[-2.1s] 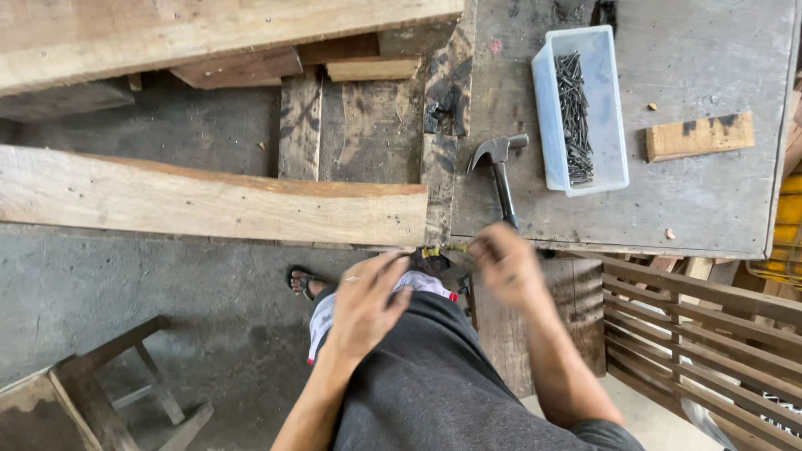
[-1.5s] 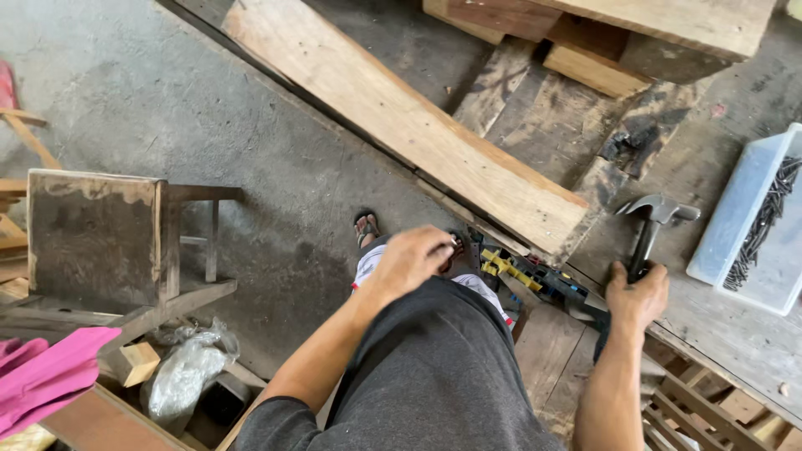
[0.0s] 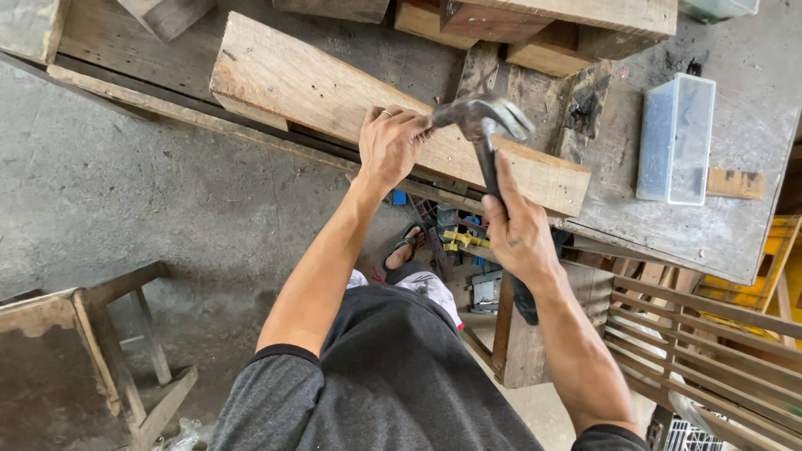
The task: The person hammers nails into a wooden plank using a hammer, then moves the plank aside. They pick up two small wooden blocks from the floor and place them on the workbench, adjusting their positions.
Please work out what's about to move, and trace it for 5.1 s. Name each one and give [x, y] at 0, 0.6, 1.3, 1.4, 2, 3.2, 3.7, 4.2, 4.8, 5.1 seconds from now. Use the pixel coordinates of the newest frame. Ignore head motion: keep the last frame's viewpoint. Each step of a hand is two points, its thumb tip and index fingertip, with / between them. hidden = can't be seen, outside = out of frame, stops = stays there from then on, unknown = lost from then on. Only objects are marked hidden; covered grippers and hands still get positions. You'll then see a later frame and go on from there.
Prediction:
claw hammer with black grip: [491, 178] [556, 173] [664, 188] [732, 272] [725, 259] [608, 193] [689, 246] [727, 191] [628, 245] [497, 165]
left hand: [434, 130]/[431, 123] [398, 92]/[410, 79] [380, 78]/[375, 63] [381, 78]/[375, 65] [379, 83]/[374, 71] [380, 83]/[373, 71] [379, 83]/[373, 70] [384, 82]/[377, 66] stops
right hand: [497, 200]/[519, 153] [547, 207]/[561, 170] [646, 216]/[717, 159] outside outside [604, 203]/[596, 176] [720, 269]/[703, 232] outside [612, 255]/[591, 218] [516, 191]/[506, 197]

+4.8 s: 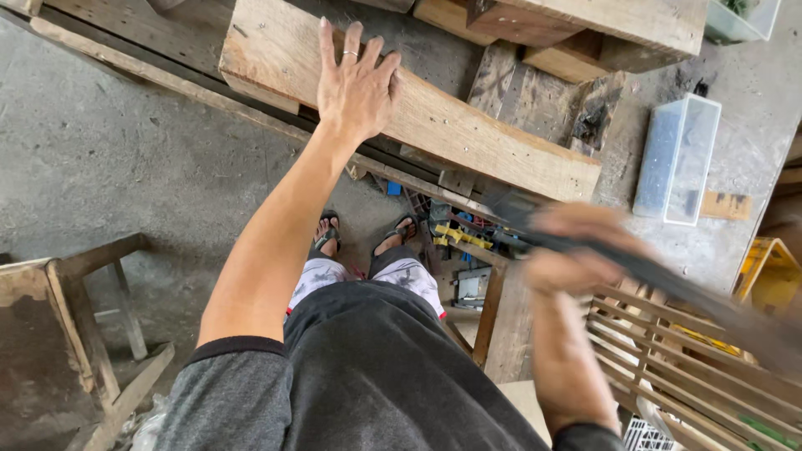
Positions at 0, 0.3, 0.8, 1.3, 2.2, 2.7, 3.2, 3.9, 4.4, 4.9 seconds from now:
claw hammer with black grip: [652, 276] [533, 185] [560, 208] [725, 188] [747, 219] [747, 219] [747, 219] hidden hidden hidden
curved pale wooden plank: [409, 106] [409, 106] [409, 106] [397, 114] [418, 57] [404, 30] outside hidden hidden hidden
straight wooden plank with blocks attached: [564, 8] [564, 8] [564, 8] [564, 8] [564, 8] [564, 8] [573, 30] outside outside outside
left hand: [395, 73]/[392, 50] [392, 72]/[389, 48] [375, 75]/[377, 48] [330, 64]/[322, 48] [324, 28]/[302, 19] outside/[300, 12] [345, 31]/[303, 0] outside [279, 334]/[276, 342] [177, 230]/[162, 225]
right hand: [616, 273]/[598, 235] [521, 196]/[509, 201] [472, 198]/[479, 206] [593, 202]/[605, 198] [537, 121]/[559, 103] [542, 96]/[565, 84] [647, 114]/[676, 83] [645, 8]/outside [511, 139]/[528, 130] [236, 164]/[224, 132]

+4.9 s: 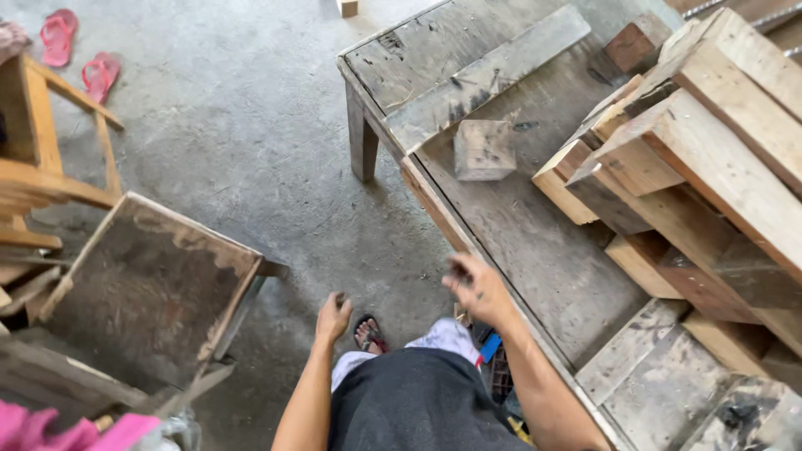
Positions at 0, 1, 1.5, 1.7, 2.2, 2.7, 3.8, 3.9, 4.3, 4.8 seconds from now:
weathered gray wooden block: [485, 150] [551, 117] [553, 100] [559, 93] [619, 21] hidden hidden hidden hidden [610, 51]
yellowish rough wooden block: hidden hidden hidden hidden hidden outside [494, 12] [488, 5] [433, 26] outside
reddish-brown wooden block: hidden hidden hidden hidden hidden [521, 1] [508, 22] [500, 15] [416, 11] [356, 34]
left hand: [353, 293]/[343, 283] [251, 126]/[247, 129] [241, 78]/[237, 83] [282, 38]/[280, 43] outside outside outside outside outside outside
right hand: [444, 282]/[449, 258] [549, 143]/[585, 138] [550, 127]/[594, 124] [555, 120]/[595, 128] [592, 65]/[635, 61] outside/[472, 11] [479, 40]/[493, 23] [469, 34]/[492, 20] [407, 36]/[442, 67] [304, 1]/[275, 34]

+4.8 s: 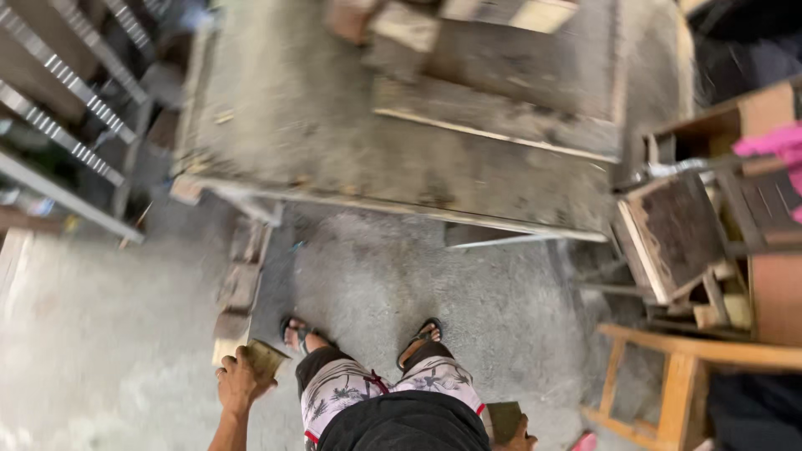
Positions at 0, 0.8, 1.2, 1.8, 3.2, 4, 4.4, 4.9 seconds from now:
gray-tan cracked wooden block: [261, 362] [539, 204] [575, 97] [546, 41] [519, 91] [517, 94] [521, 85] [522, 69]
yellowish rough wooden block: [504, 420] [592, 329] [662, 237] [650, 92] [553, 20] [526, 42] [534, 32] [543, 11]
reddish-brown wooden block: [484, 331] [580, 354] [646, 265] [651, 124] outside outside outside outside
left hand: [283, 381]/[246, 338] [536, 237]/[507, 185] [587, 125]/[541, 92] [563, 58]/[524, 39] [543, 110]/[507, 115] [542, 112]/[505, 114] [546, 94]/[506, 106] [545, 80]/[503, 87]
right hand: [482, 416]/[534, 389] [568, 344]/[619, 326] [638, 258]/[688, 235] [641, 124]/[672, 83] [558, 3]/[532, 11] [541, 23]/outside [562, 6]/outside outside

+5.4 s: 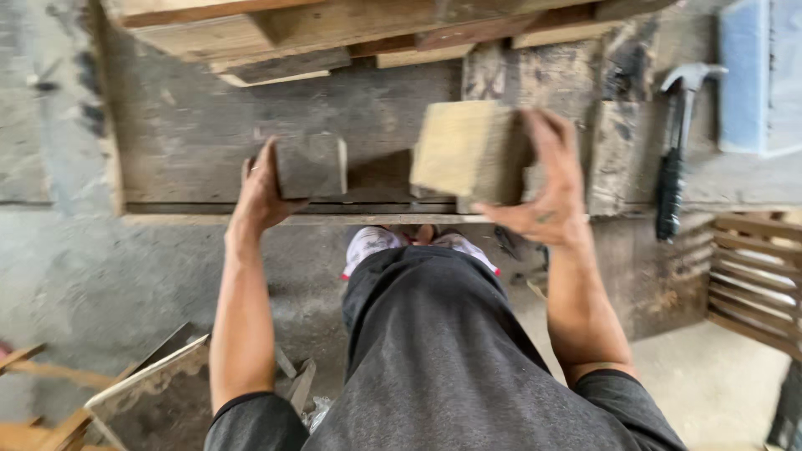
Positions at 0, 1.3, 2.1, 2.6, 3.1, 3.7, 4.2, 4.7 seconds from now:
gray-tan cracked wooden block: [311, 165] [310, 151] [309, 97] [352, 168] [350, 106] [350, 90] [372, 155] [372, 185]
yellowish rough wooden block: [466, 150] [583, 185] stops
reddish-brown wooden block: [432, 185] [434, 161] [425, 75] [417, 155] [416, 115] [414, 81] [433, 147] [433, 169]
left hand: [309, 206]/[270, 133] [321, 186]/[265, 112] [334, 129]/[258, 51] [347, 168]/[310, 130] [344, 113]/[324, 103] [354, 89]/[318, 70] [372, 166]/[342, 157] [369, 190]/[351, 145]
right hand: [480, 205]/[530, 115] [436, 198]/[459, 120] [413, 108]/[448, 34] [435, 150]/[457, 113] [424, 120]/[452, 97] [416, 70]/[446, 50] [436, 151]/[468, 124] [438, 174]/[463, 131]

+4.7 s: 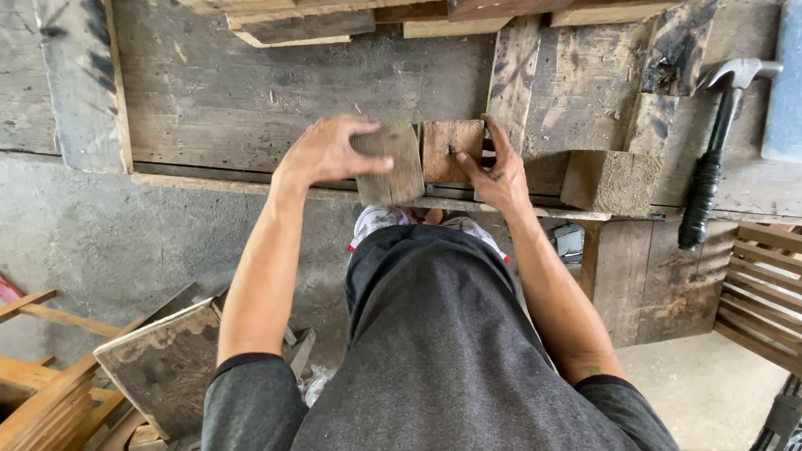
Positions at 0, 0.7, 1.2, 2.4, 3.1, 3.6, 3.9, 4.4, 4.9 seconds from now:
gray-tan cracked wooden block: [388, 163] [388, 157] [384, 92] [341, 126] [378, 140] [278, 60] [269, 45] [365, 137] [403, 161]
reddish-brown wooden block: [452, 150] [452, 152] [449, 147] [452, 134] [439, 147] [443, 142] [450, 142] [448, 147] [462, 163]
left hand: [385, 167]/[370, 118] [401, 189]/[377, 113] [389, 102]/[330, 47] [374, 144]/[301, 114] [407, 166]/[346, 101] [313, 87]/[221, 45] [305, 78]/[214, 26] [388, 167]/[326, 110] [431, 189]/[372, 131]
right hand: [458, 156]/[489, 113] [457, 156]/[489, 116] [456, 155]/[487, 115] [460, 141]/[495, 106] [436, 164]/[476, 114] [441, 170]/[480, 110] [446, 172]/[494, 109] [446, 183]/[494, 121] [451, 206]/[497, 123]

